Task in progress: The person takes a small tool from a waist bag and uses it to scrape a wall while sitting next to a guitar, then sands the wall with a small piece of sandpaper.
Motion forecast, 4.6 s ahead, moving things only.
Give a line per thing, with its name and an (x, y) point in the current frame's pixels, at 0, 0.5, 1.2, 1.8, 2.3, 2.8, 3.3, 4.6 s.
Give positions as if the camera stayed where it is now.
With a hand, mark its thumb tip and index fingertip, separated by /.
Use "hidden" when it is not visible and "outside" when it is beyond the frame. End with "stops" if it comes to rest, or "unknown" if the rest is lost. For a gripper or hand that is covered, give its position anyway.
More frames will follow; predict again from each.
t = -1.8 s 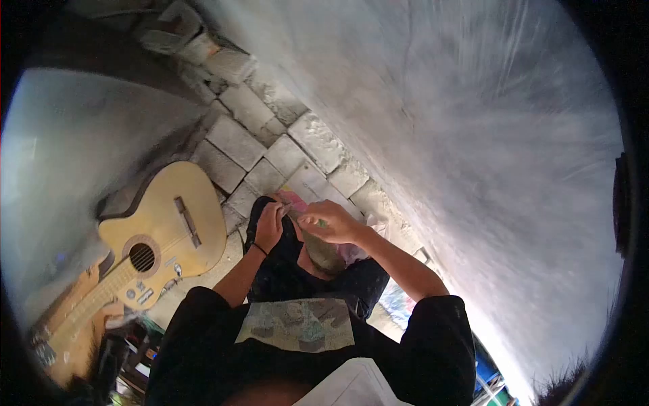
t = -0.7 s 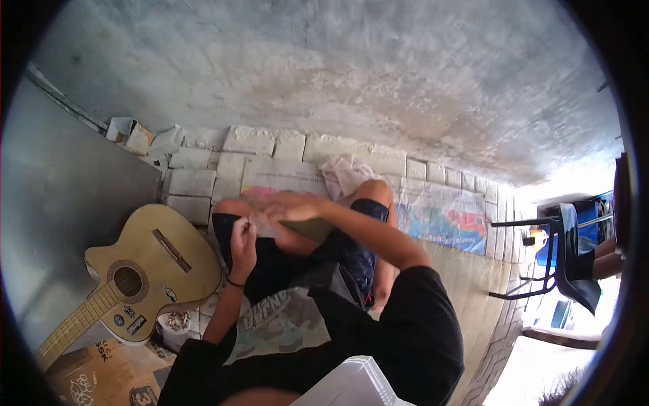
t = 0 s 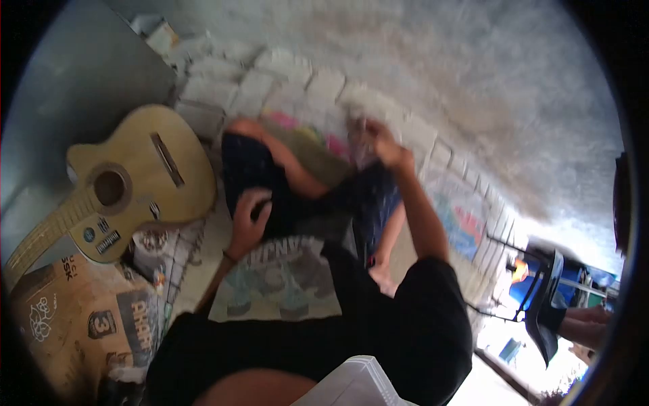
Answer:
small piece of sandpaper: (361, 144) (374, 244) (360, 255) (368, 242) (344, 224) (344, 223) (333, 150) (293, 135)
left hand: (270, 207)/(268, 194) (278, 242)/(276, 232) (280, 223)/(286, 218) (292, 210)/(299, 220) (271, 200)/(281, 219) (264, 198)/(276, 223) (289, 159)/(294, 154) (284, 139)/(283, 134)
right hand: (358, 137)/(350, 128) (364, 250)/(365, 248) (353, 257)/(358, 250) (358, 243)/(361, 243) (333, 222)/(337, 218) (337, 228)/(341, 227) (324, 140)/(312, 136) (295, 144)/(296, 136)

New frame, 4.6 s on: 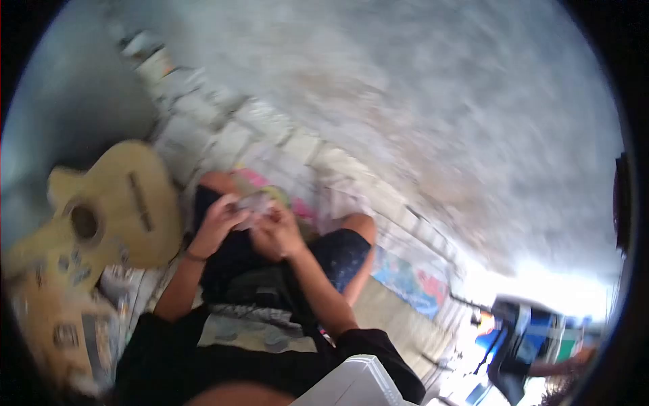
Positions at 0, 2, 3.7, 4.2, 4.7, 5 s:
small piece of sandpaper: (255, 208) (265, 42) (283, 58) (271, 54) (284, 60) (264, 45)
right hand: (255, 217)/(258, 209) (275, 55)/(264, 48) (285, 70)/(279, 64) (280, 67)/(270, 62) (285, 70)/(275, 64) (267, 57)/(257, 49)

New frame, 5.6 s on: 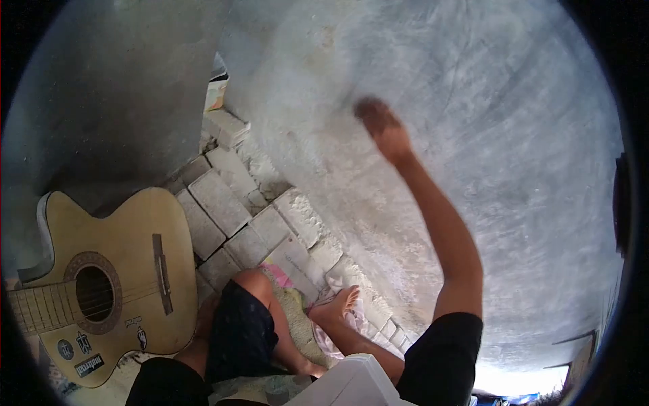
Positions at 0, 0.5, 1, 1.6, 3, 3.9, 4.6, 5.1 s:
small piece of sandpaper: (368, 108) (324, 98) (316, 167) (387, 324) (300, 217) (355, 203) (316, 206) (318, 57)
left hand: (228, 297)/(230, 285) (221, 309)/(222, 295) (222, 307)/(222, 294) (217, 332)/(215, 317) (236, 359)/(243, 346) (215, 341)/(212, 334) (319, 213)/(322, 207) (322, 61)/(318, 57)
right hand: (371, 126)/(362, 109) (328, 105)/(322, 91) (319, 178)/(306, 171) (401, 330)/(393, 320) (326, 224)/(309, 212) (366, 208)/(354, 198) (328, 207)/(322, 197) (470, 179)/(491, 176)

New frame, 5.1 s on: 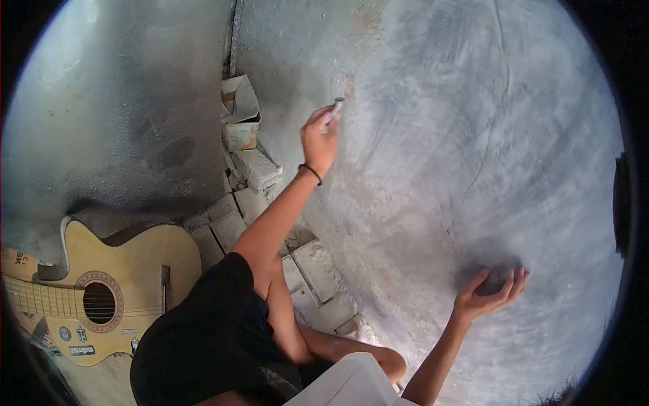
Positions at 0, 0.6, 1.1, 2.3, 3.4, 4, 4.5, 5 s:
small piece of sandpaper: (334, 111) (360, 108) (352, 118) (350, 104) (357, 113) (358, 101) (356, 126) (350, 142)
left hand: (338, 116)/(334, 110) (362, 123)/(363, 106) (352, 124)/(355, 113) (345, 123)/(354, 106) (349, 126)/(361, 105) (351, 122)/(360, 99) (348, 140)/(357, 117) (343, 156)/(353, 133)
right hand: (492, 270)/(517, 270) (480, 262)/(505, 259) (483, 266)/(499, 261) stops

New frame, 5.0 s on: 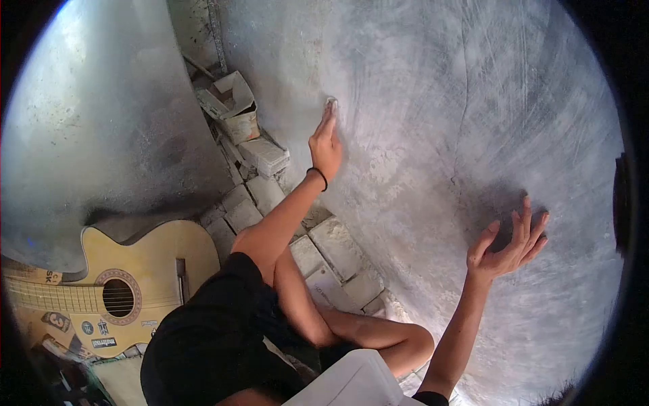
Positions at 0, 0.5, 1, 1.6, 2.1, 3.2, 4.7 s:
small piece of sandpaper: (333, 107) (330, 86) (324, 71) (320, 72) (322, 87) (325, 81) (330, 122)
left hand: (330, 123)/(332, 97) (333, 107)/(332, 82) (328, 96)/(326, 73) (323, 98)/(321, 71) (321, 106)/(318, 80) (321, 104)/(323, 74) (337, 151)/(333, 123)
right hand: (501, 221)/(514, 210) (500, 220)/(512, 210) (497, 219)/(508, 207) (497, 219)/(509, 208) (495, 216)/(508, 206) (491, 211)/(505, 199) (494, 215)/(504, 205)

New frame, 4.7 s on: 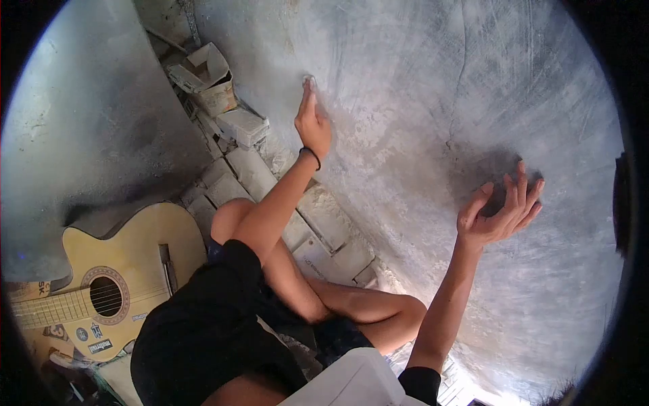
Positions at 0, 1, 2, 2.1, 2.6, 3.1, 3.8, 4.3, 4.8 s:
small piece of sandpaper: (310, 84) (324, 127) (330, 158) (335, 163) (348, 191) (334, 175) (340, 182) (310, 139) outside
left hand: (319, 115)/(314, 86) (332, 155)/(327, 128) (335, 176)/(328, 151) (337, 183)/(333, 158) (348, 207)/(347, 186) (338, 186)/(330, 167) (343, 192)/(340, 183) (315, 148)/(315, 135) (316, 27)/outside
right hand: (494, 185)/(505, 174) (492, 182)/(503, 173) (488, 182)/(498, 173) (486, 180)/(496, 172) (486, 181)/(495, 172) (484, 179)/(493, 172) (493, 198)/(503, 187) (394, 271)/(401, 261) (377, 266)/(384, 253)

